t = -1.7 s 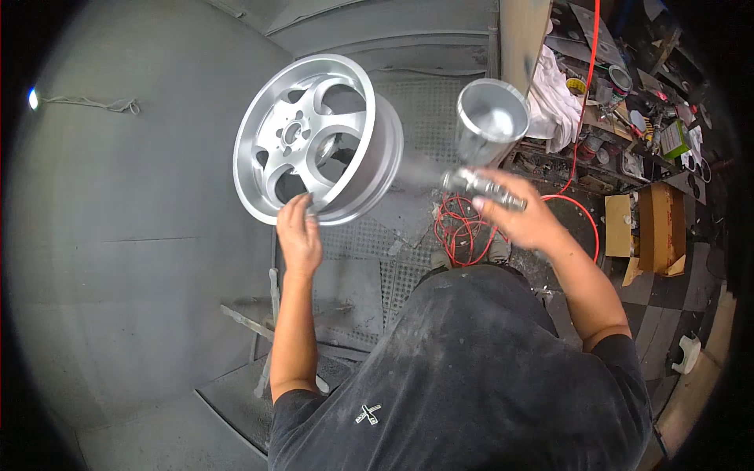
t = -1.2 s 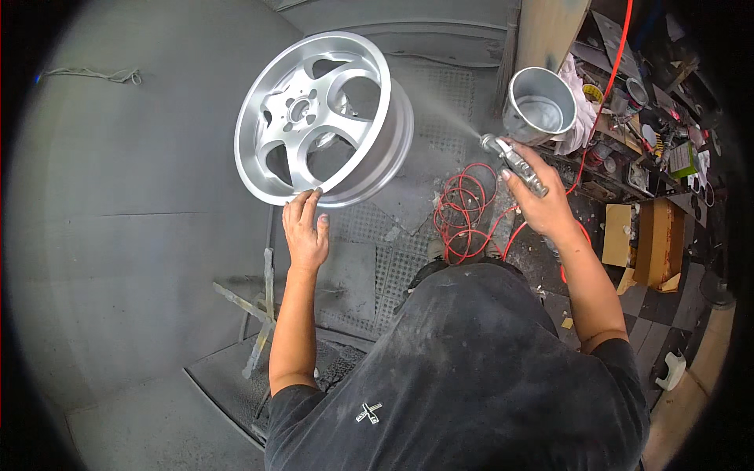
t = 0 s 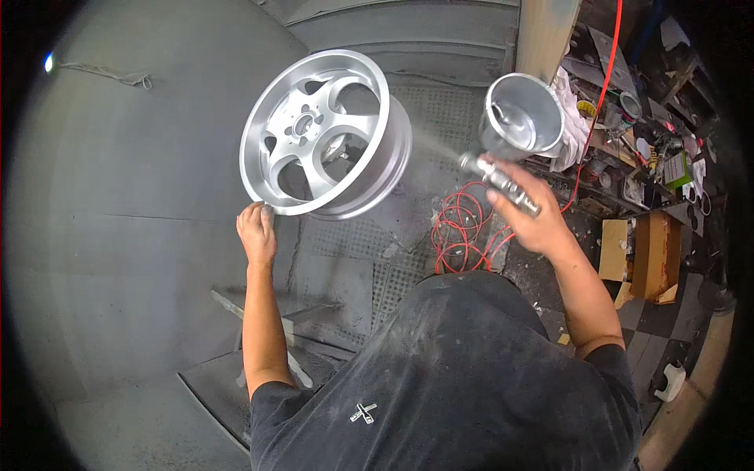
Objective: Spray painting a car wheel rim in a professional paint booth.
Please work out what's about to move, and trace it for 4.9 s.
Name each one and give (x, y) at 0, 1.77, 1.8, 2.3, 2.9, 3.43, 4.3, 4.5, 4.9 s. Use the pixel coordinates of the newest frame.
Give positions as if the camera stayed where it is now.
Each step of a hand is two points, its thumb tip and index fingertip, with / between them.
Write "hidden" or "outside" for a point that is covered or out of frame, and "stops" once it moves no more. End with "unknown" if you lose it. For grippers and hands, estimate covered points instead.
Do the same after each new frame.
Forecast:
metal spray gun with paint cup: (507, 166) (484, 205) (486, 202) (486, 173) (490, 173) (525, 146) (546, 124) (520, 183) (480, 198)
left hand: (268, 213)/(269, 204) (277, 217)/(277, 203) (273, 216)/(274, 204) (340, 210)/(327, 190) (310, 221)/(303, 202) (272, 220)/(258, 212) (441, 306)/(442, 304) (432, 304)/(428, 308) (379, 255)/(364, 248)
right hand: (492, 197)/(486, 164) (483, 234)/(471, 207) (484, 233)/(472, 206) (481, 206)/(474, 181) (485, 205)/(478, 186) (512, 170)/(510, 145) (535, 155)/(530, 128) (521, 212)/(508, 187) (484, 234)/(469, 205)

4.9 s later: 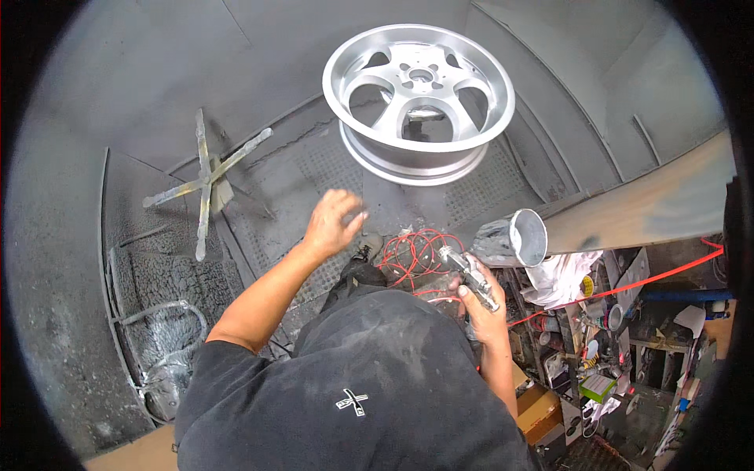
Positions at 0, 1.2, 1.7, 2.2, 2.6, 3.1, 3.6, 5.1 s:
metal spray gun with paint cup: (482, 261) (451, 198) (536, 158) (577, 139) (582, 128) (590, 108) (594, 118) (597, 147)
left hand: (364, 219)/(359, 203) (357, 141)/(365, 96) (405, 243)/(433, 240) (349, 178)/(371, 192) (338, 166)/(363, 185) (336, 164)/(355, 178) (341, 159)/(357, 177) (316, 126)/(336, 136)
right hand: (460, 287)/(467, 257) (425, 220)/(435, 198) (508, 182)/(518, 155) (564, 164)/(568, 140) (566, 150)/(571, 131) (571, 116)/(575, 109) (575, 129)/(578, 119) (577, 156)/(581, 144)

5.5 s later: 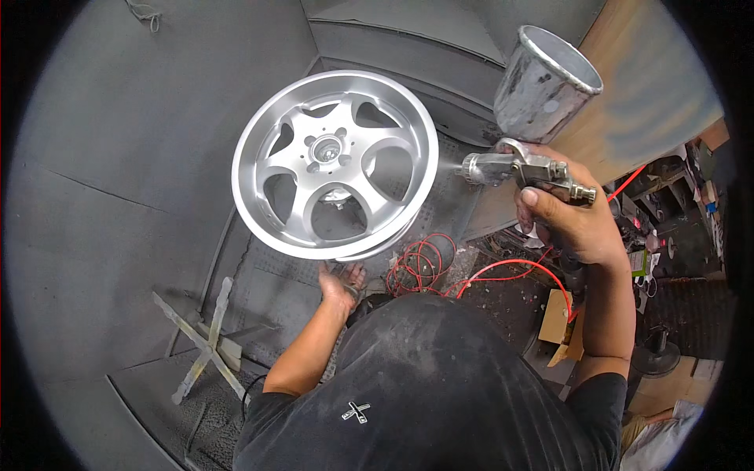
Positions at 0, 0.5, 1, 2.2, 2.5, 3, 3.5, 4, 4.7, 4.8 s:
metal spray gun with paint cup: (531, 151) (538, 144) (530, 140) (548, 150) (532, 173) (471, 214) (504, 216) (499, 214) (509, 214) (502, 223)
left hand: (318, 256)/(344, 261) (264, 252)/(286, 247) (320, 260)/(342, 258) (287, 255)/(306, 254) (282, 253)/(300, 248) (277, 254)/(296, 251) (296, 258)/(312, 252) (336, 268)/(342, 263) (335, 269)/(340, 266) (319, 265)/(324, 261)
right hand: (524, 190)/(513, 153) (524, 178)/(518, 147) (513, 177)/(509, 146) (539, 185)/(532, 143) (524, 212)/(516, 170) (477, 263)/(459, 224) (498, 266)/(490, 220) (493, 266)/(485, 220) (502, 264)/(495, 216) (497, 271)/(490, 225)

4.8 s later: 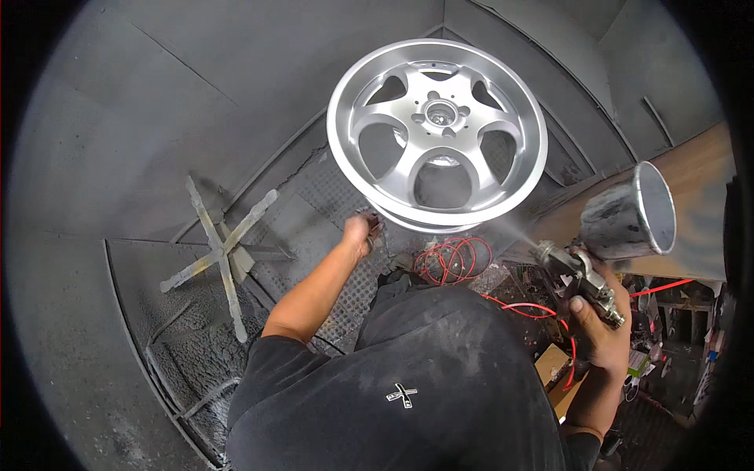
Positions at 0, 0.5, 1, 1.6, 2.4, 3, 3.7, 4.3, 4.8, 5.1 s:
metal spray gun with paint cup: (593, 259) (600, 257) (590, 251) (573, 250) (557, 303) (615, 269) (579, 118) (610, 150) (634, 196) (643, 179)
left hand: (373, 216)/(379, 215) (391, 229)/(396, 225) (420, 241)/(425, 235) (397, 231)/(404, 226) (432, 318)/(428, 310) (376, 236)/(387, 247) (350, 146)/(362, 156) (392, 227)/(401, 224) (364, 212)/(371, 210) (397, 233)/(404, 227)
right hand: (576, 299)/(578, 256) (580, 296)/(581, 257) (571, 289)/(572, 249) (552, 289)/(554, 249) (538, 315)/(548, 295) (605, 309)/(596, 261) (577, 146)/(578, 120) (610, 193)/(598, 149) (635, 238)/(625, 187) (631, 212)/(632, 176)

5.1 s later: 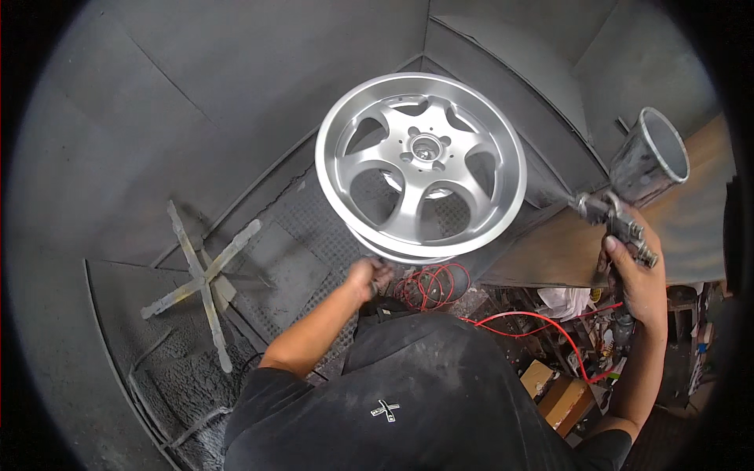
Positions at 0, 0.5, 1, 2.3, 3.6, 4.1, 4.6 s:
metal spray gun with paint cup: (620, 210) (510, 214) (501, 74) (495, 162) (515, 147) (560, 163) (535, 143)
left hand: (379, 263)/(386, 257) (395, 269)/(399, 263) (372, 259)/(377, 257) (408, 274)/(411, 268) (413, 283)/(423, 276) (352, 240)/(363, 239) (406, 286)/(415, 281)
right hand: (609, 242)/(609, 207) (504, 258)/(497, 220) (482, 94)/(479, 92) (490, 210)/(480, 177) (504, 179)/(500, 150) (541, 181)/(545, 155) (519, 166)/(520, 140)

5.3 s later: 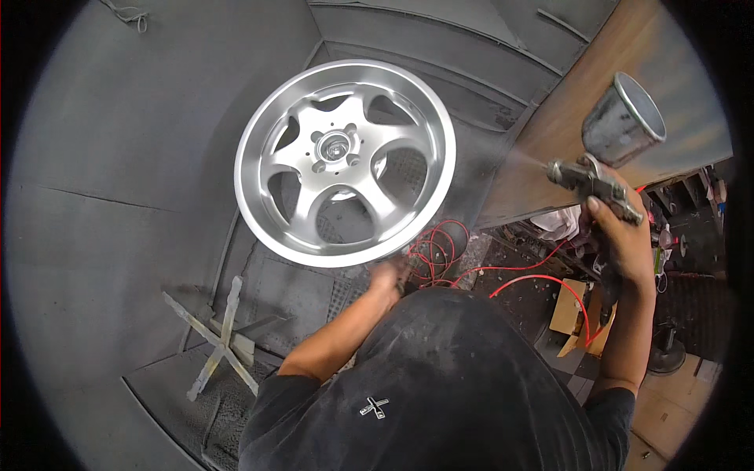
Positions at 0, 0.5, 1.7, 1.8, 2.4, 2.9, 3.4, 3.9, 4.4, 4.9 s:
silver alloy wheel rim: (342, 159) (337, 158) (367, 146) (362, 149) (338, 155) (340, 152) (334, 151) (312, 150) (316, 146) (331, 151)
metal spray gun with paint cup: (598, 173) (586, 234) (467, 61) (502, 66) (582, 259) (604, 217) (563, 251) (587, 260) (590, 257) (587, 249)
left hand: (392, 257)/(396, 251) (359, 256)/(367, 254) (402, 258)/(406, 247) (405, 260)/(409, 248) (343, 254)/(353, 256) (286, 227)/(299, 219) (375, 257)/(407, 250) (239, 263)/(260, 251) (269, 235)/(290, 232) (275, 214)/(290, 208)
right hand: (592, 199)/(588, 166) (581, 273)/(578, 232) (458, 93)/(449, 63) (490, 94)/(484, 68) (579, 297)/(573, 260) (597, 236)/(594, 208) (557, 285)/(543, 249) (585, 285)/(577, 258) (588, 277)/(578, 251) (580, 264)/(576, 236)

